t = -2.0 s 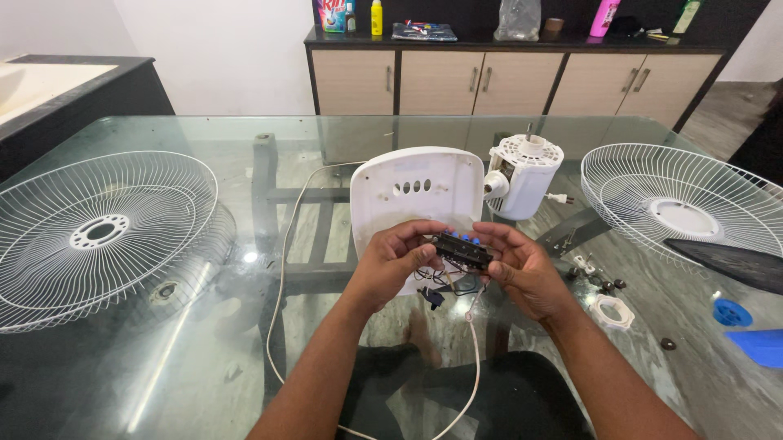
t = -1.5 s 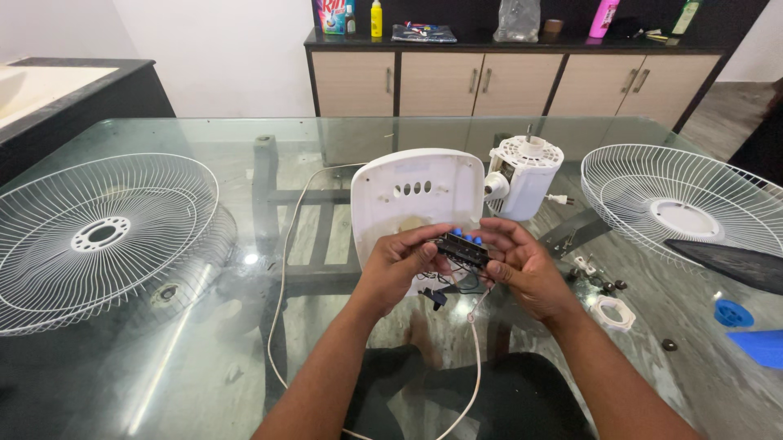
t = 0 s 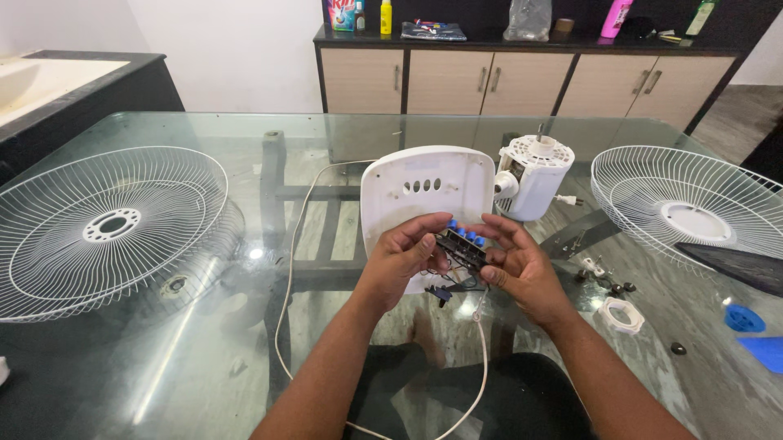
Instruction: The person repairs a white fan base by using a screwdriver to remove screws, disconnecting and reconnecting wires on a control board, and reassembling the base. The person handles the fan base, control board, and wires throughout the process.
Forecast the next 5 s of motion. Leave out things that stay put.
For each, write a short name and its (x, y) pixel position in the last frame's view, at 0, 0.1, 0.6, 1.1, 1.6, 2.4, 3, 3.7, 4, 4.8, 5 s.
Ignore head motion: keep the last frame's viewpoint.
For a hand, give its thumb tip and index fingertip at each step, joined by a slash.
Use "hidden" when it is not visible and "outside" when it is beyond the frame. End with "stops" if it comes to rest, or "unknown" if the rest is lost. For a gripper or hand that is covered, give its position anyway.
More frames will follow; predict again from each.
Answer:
black control board with blue buttons and wires: (461, 247) (461, 247) (455, 254) (455, 253) (453, 250) (450, 253) (447, 243) (442, 246) stops
left hand: (432, 237)/(446, 222) (432, 236)/(450, 224) (432, 237)/(450, 231) (434, 238)/(451, 228) (430, 238)/(441, 221) (427, 238)/(440, 227) (420, 229)/(438, 218) (417, 227)/(437, 222) (418, 230)/(432, 219) (409, 222)/(435, 223) (412, 224)/(435, 223)
right hand: (481, 270)/(483, 220) (479, 273)/(475, 229) (468, 283)/(464, 244) (466, 280)/(466, 242) (465, 279)/(462, 240) (464, 279)/(460, 243) (462, 270)/(460, 236) (449, 281)/(453, 240) (446, 287)/(451, 241) (447, 281)/(450, 239) (451, 278)/(451, 239)

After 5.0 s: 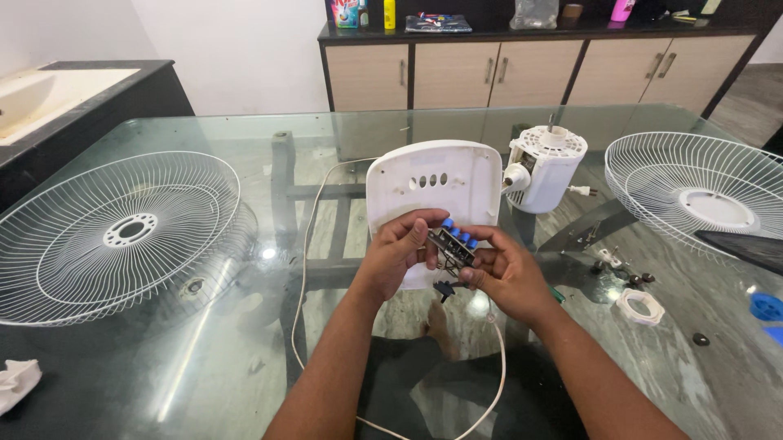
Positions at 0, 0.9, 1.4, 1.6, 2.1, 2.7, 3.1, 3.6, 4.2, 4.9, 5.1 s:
black control board with blue buttons and wires: (453, 244) (456, 239) (453, 243) (460, 244) (460, 250) (462, 244) (461, 245) (463, 244) (458, 246) (462, 233) (463, 232)
left hand: (420, 221)/(443, 219) (426, 226)/(445, 218) (428, 227)/(439, 228) (431, 231)/(443, 234) (435, 233)/(446, 239) (434, 231)/(445, 237) (436, 232)/(447, 237) (436, 233)/(447, 239) (432, 229)/(443, 235) (435, 229)/(441, 224) (437, 232)/(442, 221)
right hand: (461, 274)/(460, 235) (470, 266)/(470, 234) (463, 273)/(462, 236) (467, 272)/(464, 235) (461, 280)/(461, 237) (463, 274)/(467, 242) (469, 272)/(469, 243) (465, 274)/(467, 237) (461, 277)/(459, 232) (477, 251)/(484, 227) (481, 245)/(487, 233)

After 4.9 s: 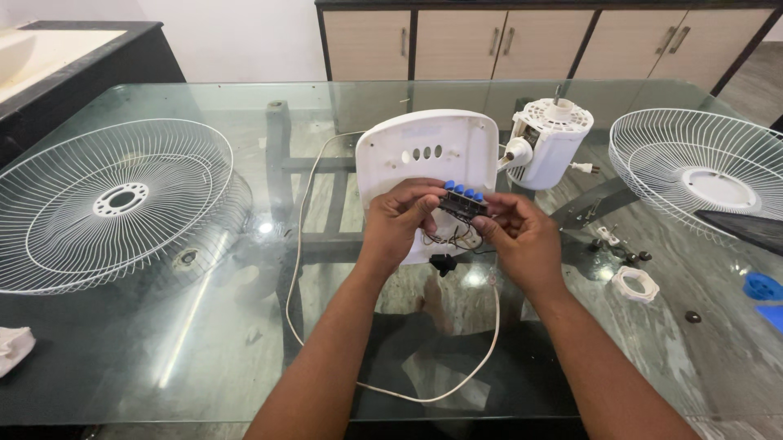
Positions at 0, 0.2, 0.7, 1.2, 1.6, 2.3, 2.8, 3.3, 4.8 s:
white fan base with neck: (426, 172) (426, 172) (426, 172) (436, 187) (444, 189) (444, 191) (446, 192) (433, 163) (429, 144)
black control board with blue buttons and wires: (462, 203) (464, 202) (461, 181) (437, 160) (442, 160) (446, 160) (449, 160) (450, 147) (451, 181)
left hand: (435, 198)/(442, 193) (437, 201)/(443, 190) (421, 172)/(424, 158) (419, 167)/(368, 126) (420, 177)/(404, 166) (421, 173)/(410, 165) (422, 174)/(414, 168) (432, 196)/(439, 163) (412, 189)/(416, 174)
right hand: (477, 222)/(486, 197) (482, 215)/(489, 204) (493, 196)/(493, 187) (471, 165)/(471, 159) (475, 164)/(475, 159) (475, 168)/(478, 160) (460, 180)/(479, 158) (544, 165)/(477, 156) (479, 189)/(464, 176)

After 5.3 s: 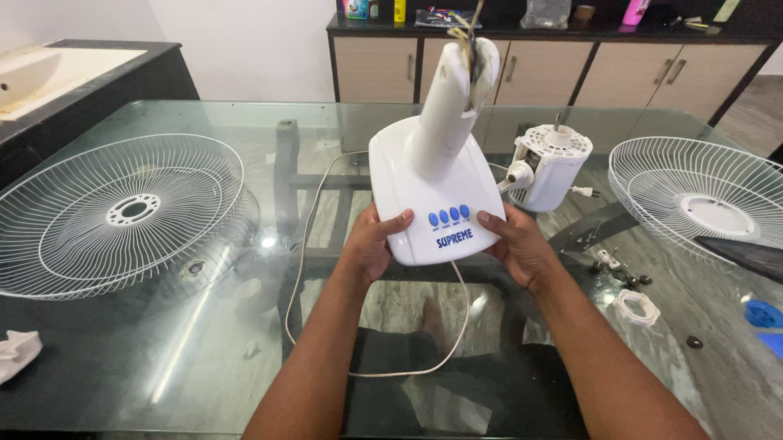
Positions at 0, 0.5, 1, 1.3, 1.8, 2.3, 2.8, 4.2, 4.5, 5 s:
white fan base with neck: (436, 178) (441, 200) (441, 202) (443, 202) (442, 202) (443, 200) (442, 197) (445, 192) stops
black control board with blue buttons and wires: (449, 215) (449, 236) (449, 236) (449, 238) (447, 237) (451, 238) (446, 229) stops
left hand: (410, 215)/(410, 198) (418, 231)/(415, 217) (418, 233)/(416, 219) (418, 232)/(420, 220) (417, 234)/(416, 219) (422, 233)/(419, 218) (415, 224)/(409, 211) (427, 225)/(404, 201) (426, 226)/(401, 200) (434, 229)/(400, 197)
right hand: (477, 213)/(473, 199) (465, 234)/(474, 218) (466, 229)/(474, 216) (465, 235)/(476, 217) (458, 234)/(484, 208) (461, 232)/(486, 207) (473, 228)/(475, 208) (474, 228)/(466, 211) (468, 231)/(460, 217) (467, 235)/(459, 219)

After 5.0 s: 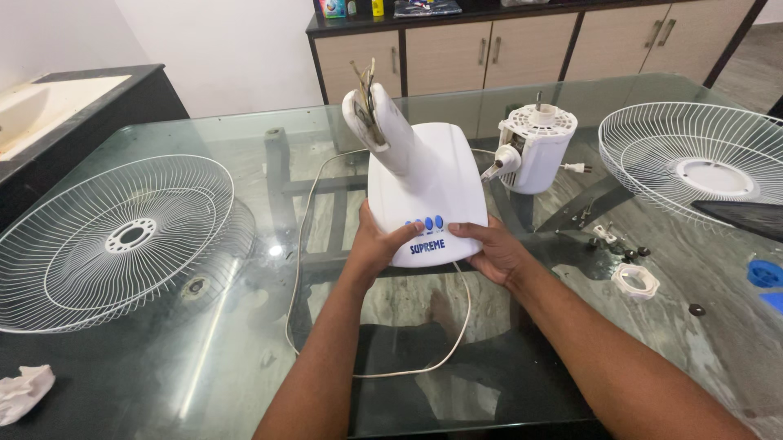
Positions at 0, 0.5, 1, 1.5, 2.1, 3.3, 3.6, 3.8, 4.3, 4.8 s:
black control board with blue buttons and wires: (427, 224) (429, 224) (422, 224) (410, 225) (422, 223) stops
left hand: (420, 225)/(384, 197) (422, 225)/(384, 196) (426, 225)/(385, 203) (429, 224)/(362, 198) (416, 223)/(386, 194) (409, 223)/(387, 192) (415, 227)/(388, 193) (419, 226)/(387, 193) (425, 226)/(388, 196) (415, 225)/(383, 191)

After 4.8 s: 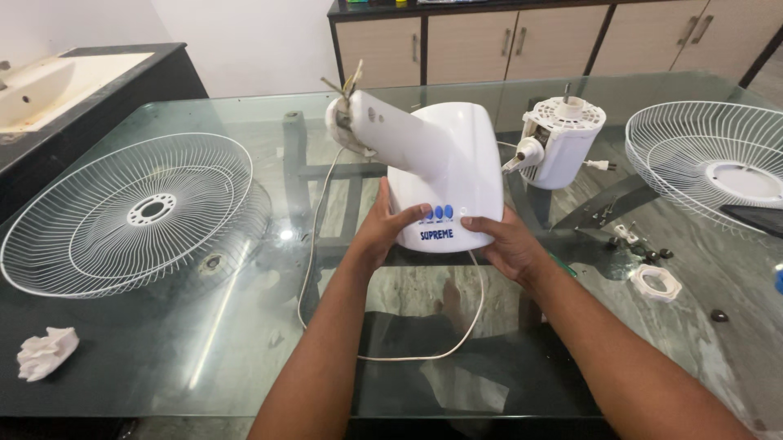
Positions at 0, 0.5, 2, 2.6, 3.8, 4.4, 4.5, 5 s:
white fan base with neck: (440, 170) (442, 173) (447, 160) (443, 158) (446, 157) (433, 145) (427, 150) (422, 165)
black control board with blue buttons and wires: (436, 211) (437, 212) (449, 192) (443, 195) (443, 193) (442, 190) (439, 195) (450, 192)
left hand: (430, 212)/(399, 177) (428, 213)/(408, 183) (410, 198)/(418, 189) (423, 198)/(417, 190) (411, 186)/(406, 187) (465, 212)/(425, 165) (466, 212)/(426, 165) (440, 207)/(441, 192)
right hand: (464, 223)/(460, 197) (469, 218)/(462, 195) (483, 201)/(471, 187) (475, 203)/(472, 182) (477, 201)/(471, 183) (453, 210)/(463, 191) (449, 215)/(459, 191) (416, 250)/(432, 208)

